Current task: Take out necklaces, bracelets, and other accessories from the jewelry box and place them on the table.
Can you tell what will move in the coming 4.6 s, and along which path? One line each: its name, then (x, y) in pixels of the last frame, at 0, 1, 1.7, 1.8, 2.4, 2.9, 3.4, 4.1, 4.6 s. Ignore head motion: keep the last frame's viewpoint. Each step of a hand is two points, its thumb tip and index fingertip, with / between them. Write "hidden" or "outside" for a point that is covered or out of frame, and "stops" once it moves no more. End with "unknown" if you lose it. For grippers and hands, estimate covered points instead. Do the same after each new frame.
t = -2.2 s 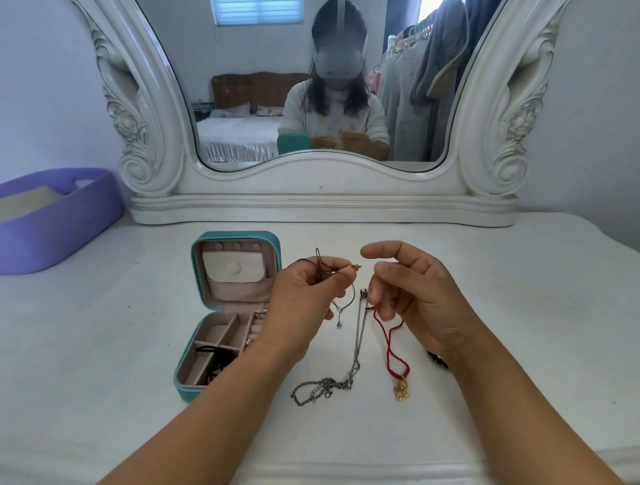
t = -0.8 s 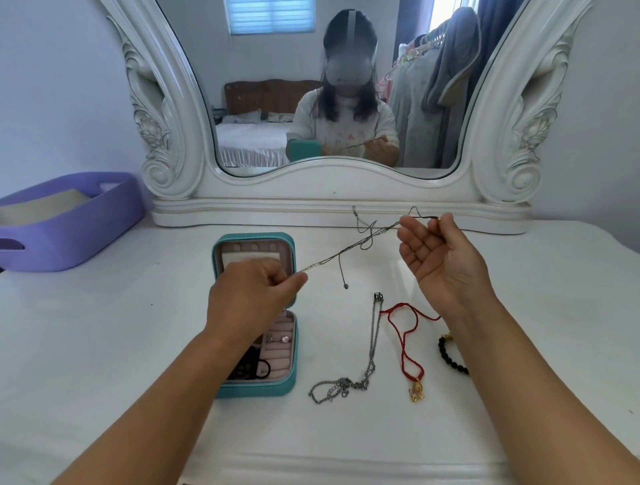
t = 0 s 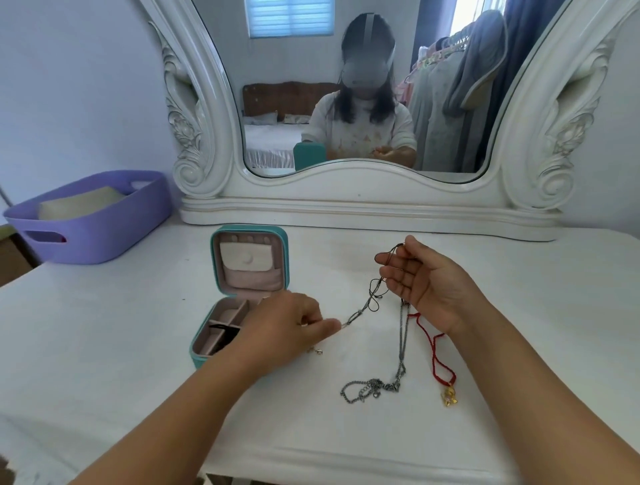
tangled dark cord and gold chain necklaces: (373, 295) (366, 293) (369, 301) (374, 297) (366, 269) (356, 283) (353, 299) (344, 311) (352, 305)
left hand: (340, 317)/(313, 333) (331, 328)/(324, 333) (361, 293)/(353, 291) (369, 288)/(365, 279) (328, 259)/(335, 263) (352, 309)/(354, 308) (333, 329)/(335, 329) (296, 301)/(296, 302) (220, 309)/(220, 323)
right hand: (403, 236)/(400, 253) (388, 257)/(390, 265) (414, 233)/(409, 256) (417, 232)/(411, 255) (446, 235)/(440, 250) (380, 275)/(383, 287) (363, 316)/(367, 323) (339, 303)/(356, 311) (281, 323)/(287, 326)

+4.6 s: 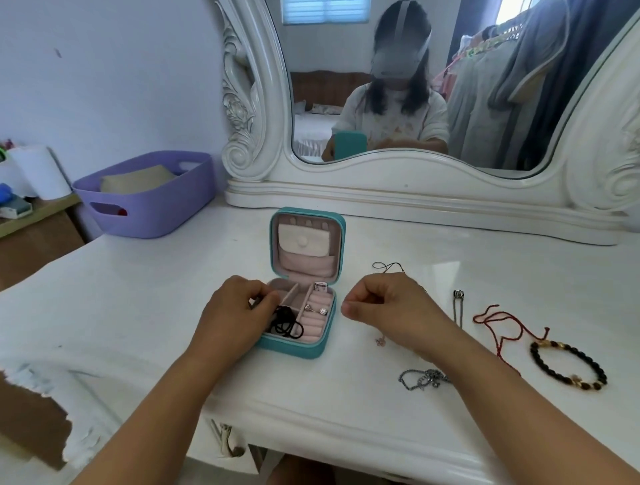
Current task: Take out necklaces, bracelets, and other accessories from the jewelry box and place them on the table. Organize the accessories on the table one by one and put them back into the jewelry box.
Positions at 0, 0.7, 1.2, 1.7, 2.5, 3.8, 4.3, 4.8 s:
small silver stud earring: (308, 308) (309, 305) (314, 296) (384, 355) stops
small silver stud earring: (323, 311) (317, 309) (366, 293) (399, 353) (396, 348) stops
left hand: (277, 289)/(276, 301) (310, 307)/(321, 302) (316, 289)/(319, 293) (393, 342)/(397, 339) (244, 291)/(260, 278) (460, 349)/(448, 322) (425, 314)/(427, 305) (463, 342)/(448, 334)
right hand: (340, 306)/(346, 309) (318, 304)/(331, 307) (363, 292)/(367, 300) (398, 353)/(395, 358) (454, 296)/(449, 298) (547, 321)/(540, 322) (613, 333)/(609, 331) (510, 404)/(490, 367)

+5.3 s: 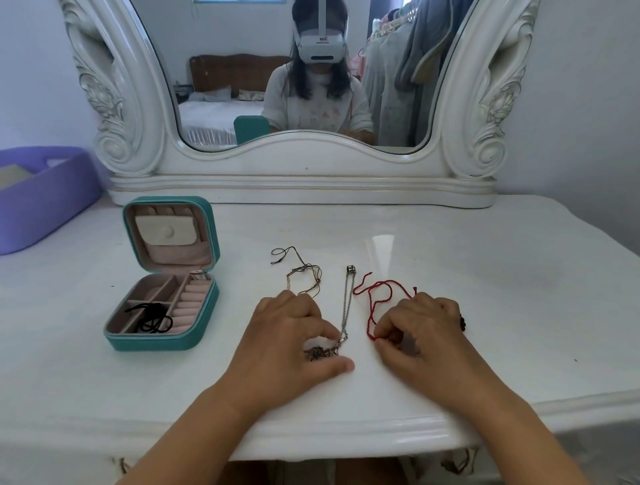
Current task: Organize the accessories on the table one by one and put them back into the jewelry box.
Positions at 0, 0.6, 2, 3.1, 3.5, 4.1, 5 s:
silver chain necklace: (327, 349) (322, 322) (195, 284) (129, 264) (128, 290) stops
red cord necklace with gold pendant: (380, 305) (375, 302) (218, 233) (133, 230) (146, 258) (160, 277) (146, 279)
left hand: (355, 362)/(342, 341) (327, 298)/(326, 311) (219, 193)/(234, 210) (116, 216)/(129, 214) (133, 249)/(146, 257) (166, 269)/(167, 282) (130, 258)/(135, 253)
right hand: (379, 343)/(374, 343) (377, 338)/(380, 347) (212, 179)/(202, 183) (151, 261)/(134, 256) (167, 261)/(153, 255) (162, 272)/(147, 264) (173, 277)/(163, 271)

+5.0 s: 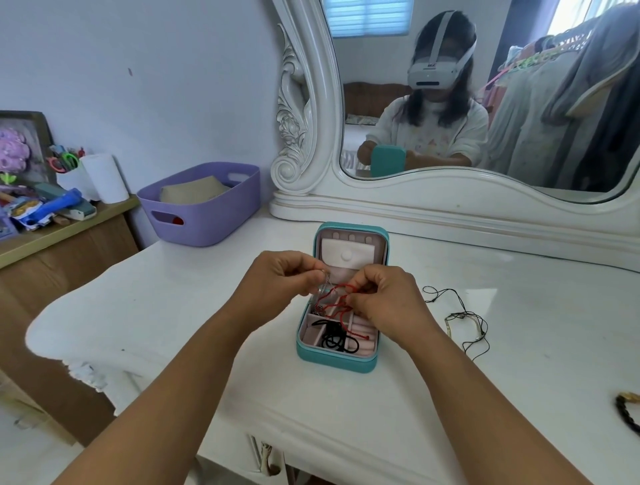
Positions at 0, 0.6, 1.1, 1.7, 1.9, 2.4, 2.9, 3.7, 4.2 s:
tangled dark cord and gold chain necklaces: (464, 322) (464, 322) (464, 322) (464, 322) (464, 322) (464, 322) (464, 322) (464, 322) (467, 335)
red cord necklace with gold pendant: (335, 299) (334, 303) (350, 308) (343, 302) (337, 306) (343, 305) (339, 309) (344, 309) (347, 310)
left hand: (320, 276)/(329, 273) (338, 317)/(344, 297) (345, 304)/(359, 297) (341, 311)/(350, 302) (336, 308)/(341, 300) (338, 310)/(341, 303) (326, 304)/(342, 304) (361, 287)/(363, 288) (451, 342)/(462, 337)
right hand: (347, 299)/(345, 293) (342, 307)/(328, 304) (358, 321)/(352, 296) (346, 300)/(342, 298) (340, 302)/(336, 300) (346, 302)/(342, 304) (345, 297)/(341, 298) (435, 296)/(434, 304) (494, 348)/(479, 341)

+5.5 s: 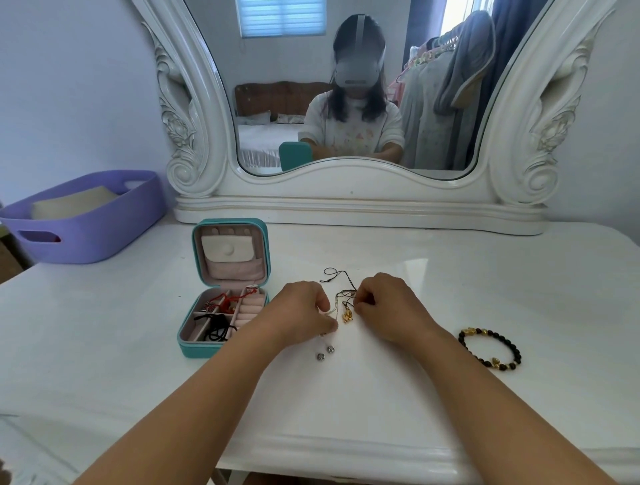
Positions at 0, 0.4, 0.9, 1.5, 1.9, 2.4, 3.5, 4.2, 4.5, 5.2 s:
tangled dark cord and gold chain necklaces: (343, 296) (350, 292) (364, 266) (353, 244) (299, 236) (185, 260) (191, 317) (193, 327) (199, 317) (193, 326)
left hand: (336, 319)/(328, 304) (340, 295)/(341, 273) (358, 263)/(358, 270) (336, 193)/(341, 201) (272, 231)/(277, 244) (202, 267)/(208, 249) (181, 323)/(199, 308) (191, 318)/(197, 309) (200, 318)/(207, 325) (196, 295)/(202, 292)
right hand: (360, 300)/(354, 302) (371, 264)/(364, 262) (382, 254)/(371, 251) (347, 253)/(345, 260) (306, 241)/(309, 245) (178, 260)/(182, 262) (194, 307)/(192, 300) (199, 317)/(194, 319) (207, 314)/(199, 316) (259, 278)/(247, 278)

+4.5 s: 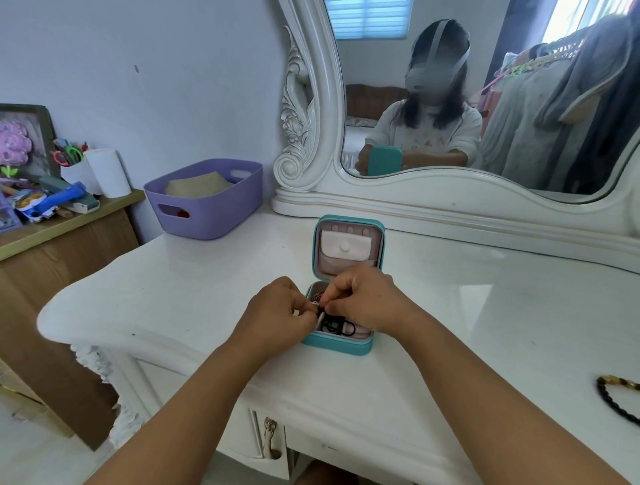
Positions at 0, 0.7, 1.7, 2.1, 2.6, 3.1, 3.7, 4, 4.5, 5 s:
black and gold bead bracelet: (622, 399) (622, 399) (622, 399) (622, 399) (622, 399) (627, 404) outside outside outside outside
small silver stud earring: (437, 371) (437, 371) (452, 363) (610, 355) outside hidden hidden hidden hidden hidden
small silver stud earring: (446, 365) (446, 365) (450, 352) (591, 343) outside outside outside stops
left hand: (318, 308)/(320, 316) (320, 286)/(329, 285) (456, 364)/(452, 370) (612, 359)/(611, 365) outside outside/(637, 360) outside outside outside (395, 268)/(395, 268)
right hand: (324, 306)/(315, 306) (383, 280)/(372, 278) (462, 356)/(465, 360) (616, 349)/(624, 352) outside outside outside outside outside (424, 287)/(422, 288)

